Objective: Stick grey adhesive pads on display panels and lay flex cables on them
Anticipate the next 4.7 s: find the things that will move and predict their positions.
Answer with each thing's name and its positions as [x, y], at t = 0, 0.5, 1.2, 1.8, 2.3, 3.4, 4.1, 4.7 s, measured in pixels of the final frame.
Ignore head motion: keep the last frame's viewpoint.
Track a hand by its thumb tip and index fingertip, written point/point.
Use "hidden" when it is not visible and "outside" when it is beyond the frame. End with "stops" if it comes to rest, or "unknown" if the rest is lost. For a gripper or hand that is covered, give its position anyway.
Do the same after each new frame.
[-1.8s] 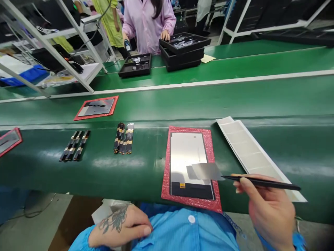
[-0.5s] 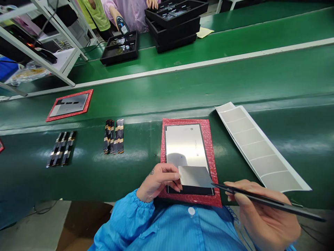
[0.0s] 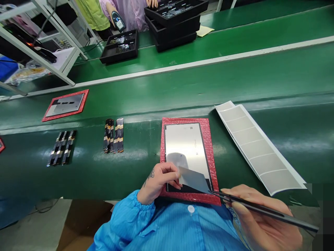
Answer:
black tweezers: [266, 204] [267, 209] [272, 211] [266, 200] [241, 198] stops
grey adhesive pad: [194, 180] [196, 175] [200, 177] [200, 177] [196, 183] stops
left hand: [186, 175]/[177, 179] [181, 170]/[175, 180] [192, 175]/[181, 182] [189, 178]/[179, 182] [185, 184]/[179, 191] [184, 184]/[179, 193] stops

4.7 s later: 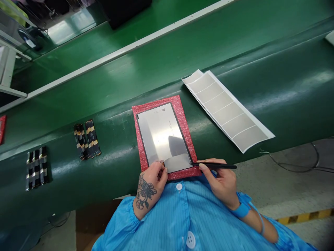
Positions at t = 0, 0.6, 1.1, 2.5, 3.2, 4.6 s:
black tweezers: [214, 165] [214, 165] [214, 165] [208, 149] [185, 152] [197, 131]
left hand: [166, 169]/[164, 177] [164, 168]/[164, 176] [162, 167]/[159, 177] [165, 166]/[163, 146] [170, 180]/[173, 168] [101, 141]/[97, 140]
right hand: [199, 162]/[198, 163] [201, 162]/[199, 163] [200, 161]/[199, 163] [199, 150]/[198, 149] [177, 153]/[179, 153] [185, 133]/[190, 131]

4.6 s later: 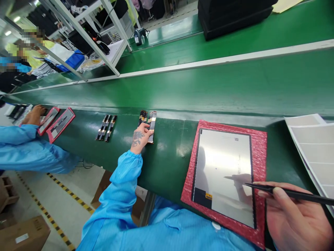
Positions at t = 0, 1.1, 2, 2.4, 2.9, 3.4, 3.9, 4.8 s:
black tweezers: [290, 193] [266, 200] [229, 182] [231, 186] [223, 186] [220, 187] [218, 187] [217, 188]
black flex cable: [152, 125] [179, 153] [228, 162] [229, 168] [220, 170] stops
left hand: [152, 131]/[150, 129] [186, 151]/[174, 154] [225, 174]/[215, 168] [204, 184]/[210, 184] [202, 197]/[213, 198] [200, 201]/[212, 203] [201, 199]/[208, 201] [202, 204]/[208, 200]
right hand: [270, 186]/[267, 182] [239, 194]/[241, 196] [207, 186]/[208, 187] [216, 183]/[222, 194] [212, 184]/[218, 194] [212, 186]/[217, 195] [212, 186]/[215, 194] [212, 187]/[214, 195]

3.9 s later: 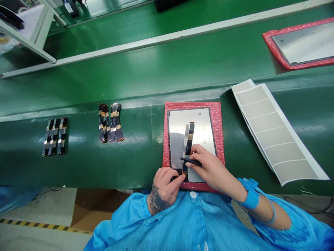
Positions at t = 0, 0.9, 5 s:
black tweezers: [192, 161] [191, 162] outside
black flex cable: [189, 145] [189, 145] [76, 75]
display panel on red bubble wrap: [303, 45] [303, 45] [196, 151]
left hand: [179, 177]/[185, 176] [181, 181]/[186, 175] [180, 142]/[175, 148]
right hand: [187, 162]/[190, 168] [187, 162]/[189, 169] outside/[333, 169]

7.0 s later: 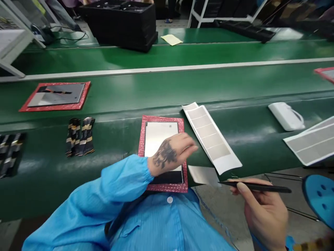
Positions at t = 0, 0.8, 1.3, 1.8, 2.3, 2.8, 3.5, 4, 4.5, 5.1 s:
black tweezers: [256, 186] [220, 159] [211, 157] [202, 162] stops
display panel on red bubble wrap: [163, 150] [162, 140] stops
grey adhesive pad: [204, 176] [183, 153] [173, 156] [171, 159] stops
left hand: [194, 149]/[194, 151] [171, 167]/[173, 162] [168, 153]/[159, 160] [160, 160]/[158, 168] [161, 160]/[159, 169] stops
right hand: [234, 181]/[241, 181] [207, 154]/[211, 155] [199, 155]/[203, 155] [192, 158]/[193, 160] stops

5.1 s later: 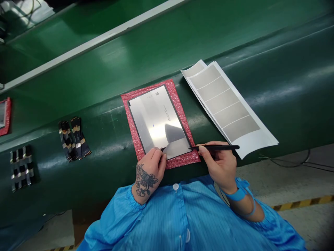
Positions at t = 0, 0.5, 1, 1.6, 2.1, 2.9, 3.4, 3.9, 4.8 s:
black tweezers: [215, 147] [215, 147] [215, 147] [222, 148] [193, 137] [192, 137] [202, 137] [179, 145] [165, 136]
black flex cable: hidden hidden hidden hidden hidden hidden [85, 134] [101, 149] [162, 126]
left hand: [162, 153]/[163, 163] [161, 156]/[161, 160] [160, 158]/[163, 160] [195, 166]/[193, 144] [177, 166]/[172, 148] [88, 144]/[86, 139] [88, 140]/[85, 136] [101, 144]/[100, 154] [154, 158]/[160, 152]
right hand: [199, 146]/[202, 145] [199, 145]/[202, 145] [199, 145]/[202, 144] [206, 144]/[213, 144] [180, 137]/[186, 134] [186, 136]/[188, 135] [190, 136]/[192, 135] [164, 155]/[168, 153] [161, 138]/[166, 144]

